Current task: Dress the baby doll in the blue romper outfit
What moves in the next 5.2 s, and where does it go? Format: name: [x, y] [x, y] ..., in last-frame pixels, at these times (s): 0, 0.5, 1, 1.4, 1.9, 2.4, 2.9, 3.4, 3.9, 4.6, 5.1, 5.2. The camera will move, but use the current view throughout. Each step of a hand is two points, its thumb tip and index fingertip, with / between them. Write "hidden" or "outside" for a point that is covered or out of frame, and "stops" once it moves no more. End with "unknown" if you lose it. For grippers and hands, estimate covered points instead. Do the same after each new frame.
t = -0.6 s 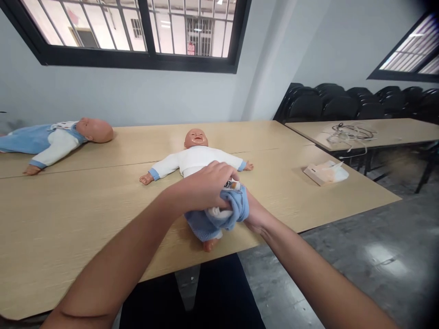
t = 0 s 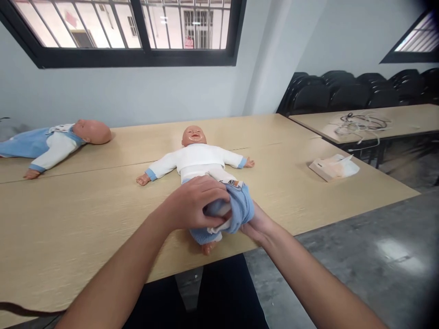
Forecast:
baby doll in a white top: [201, 171] [201, 172] [200, 172] [199, 174] [205, 175] [205, 175] [208, 174] [202, 175] [203, 178] [203, 178] [206, 181] [206, 182]
blue romper: [230, 208] [230, 206] [226, 195] [226, 194] [218, 186] [217, 188] [221, 192] [215, 189] [216, 192] [217, 191] [225, 187] [225, 185]
left hand: [224, 215]/[229, 202] [215, 200]/[223, 203] [224, 215]/[231, 200] [227, 224]/[236, 214] [242, 243]/[250, 225] [246, 236]/[254, 227] [200, 185]/[196, 183] [177, 166]/[175, 167] [190, 188]/[188, 187] [188, 190]/[195, 181] [200, 205]/[199, 195] [200, 203]/[202, 193]
right hand: [226, 189]/[223, 190] [229, 190]/[220, 191] [248, 184]/[222, 191] [241, 178]/[238, 177] [231, 151]/[227, 148] [250, 213]/[249, 196] [262, 217]/[260, 199] [261, 217]/[262, 199] [233, 252]/[232, 242] [250, 220]/[241, 222] [277, 186]/[273, 204] [279, 186]/[275, 204]

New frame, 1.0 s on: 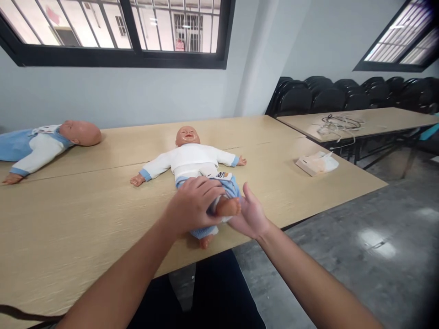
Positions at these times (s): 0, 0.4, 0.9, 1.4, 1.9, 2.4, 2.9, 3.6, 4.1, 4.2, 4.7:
baby doll in a white top: [195, 170] [194, 172] [200, 172] [200, 172] [203, 172] [197, 173] [198, 176] [198, 175] [201, 178] stops
blue romper: [221, 190] [220, 191] [212, 184] [211, 185] [215, 189] [209, 187] [211, 190] [212, 189] [219, 184] stops
left hand: [219, 209]/[226, 195] [222, 218]/[230, 208] [237, 235]/[244, 217] [240, 228]/[248, 219] [195, 183]/[191, 182] [171, 165]/[170, 167] [185, 186]/[183, 185] [184, 188]/[191, 179] [196, 201]/[195, 192] [195, 200]/[198, 190] [201, 202]/[199, 196]
right hand: [241, 179]/[216, 187] [234, 175]/[231, 174] [223, 150]/[220, 147] [243, 206]/[242, 191] [255, 210]/[252, 195] [254, 211]/[254, 194] [228, 245]/[227, 235] [243, 213]/[235, 216] [266, 179]/[263, 196] [268, 178]/[265, 196] [269, 171]/[268, 193]

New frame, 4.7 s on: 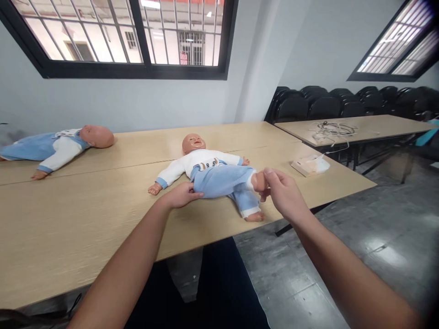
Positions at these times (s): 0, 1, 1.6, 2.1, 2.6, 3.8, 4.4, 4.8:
baby doll in a white top: [208, 173] [210, 172] [211, 172] [212, 172] [206, 169] [199, 176] [199, 181] [201, 182]
blue romper: [219, 180] [219, 183] [219, 183] [219, 183] [207, 182] [192, 187] [195, 193] [206, 198]
left hand: [206, 195]/[204, 192] [192, 170]/[188, 169] [229, 228]/[236, 228] [238, 230]/[244, 229] [208, 217]/[203, 211] [147, 213]/[136, 219] [162, 239]/[139, 258] [176, 235]/[162, 255]
right hand: [263, 166]/[263, 185] [220, 236]/[225, 229] [221, 254]/[221, 260] [251, 193]/[244, 193] [227, 180]/[223, 181] [226, 177]/[227, 173] [222, 181]/[220, 181] [230, 188]/[233, 183]

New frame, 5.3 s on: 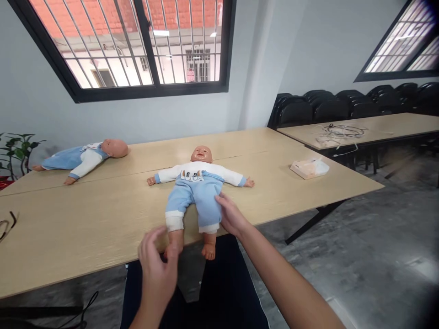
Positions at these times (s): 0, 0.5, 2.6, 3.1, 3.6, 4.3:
baby doll in a white top: [198, 185] [200, 184] [199, 171] [198, 165] stops
blue romper: [196, 195] [196, 195] hidden hidden [199, 172] [201, 176]
left hand: [175, 241]/[168, 229] [201, 240]/[197, 229] [220, 208]/[237, 209] [215, 196]/[224, 196] [211, 198]/[214, 198] [206, 211]/[203, 216]

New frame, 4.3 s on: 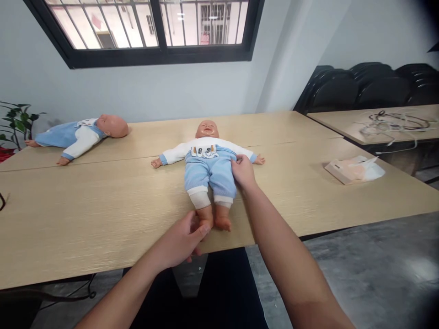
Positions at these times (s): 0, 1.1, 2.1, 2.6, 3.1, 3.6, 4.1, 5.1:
baby doll in a white top: [209, 162] [207, 164] [207, 164] [207, 164] [207, 164] [213, 170] [216, 166] [215, 171]
blue romper: [210, 171] [214, 173] [215, 173] [216, 175] [217, 181] [211, 179] [214, 175] [213, 181]
left hand: [214, 221]/[209, 223] [192, 160]/[190, 160] [187, 155]/[182, 157] [187, 159]/[187, 153] [185, 160]/[186, 156] [187, 165]/[189, 163] [180, 156]/[179, 154] [178, 152]/[176, 151]

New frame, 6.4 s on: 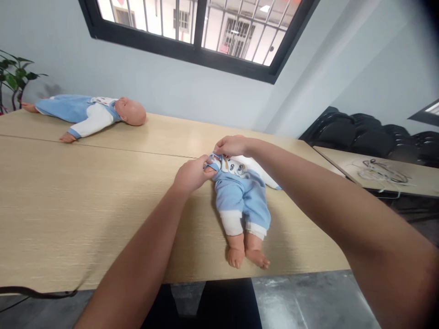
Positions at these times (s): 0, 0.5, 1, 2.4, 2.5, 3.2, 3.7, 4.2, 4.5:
baby doll in a white top: [239, 183] [238, 181] [240, 182] [233, 185] [226, 184] [224, 180] [223, 181] [229, 184] [227, 186]
blue romper: [241, 195] [241, 196] hidden [243, 201] [238, 199] [230, 196] [229, 197] [241, 201] [241, 203]
left hand: [214, 172]/[211, 166] [214, 180]/[207, 175] [202, 172]/[195, 169] [245, 159]/[248, 158] [238, 157]/[244, 157] [219, 153]/[219, 151] [216, 155]/[214, 156] [262, 182]/[258, 179] [255, 191]/[256, 187]

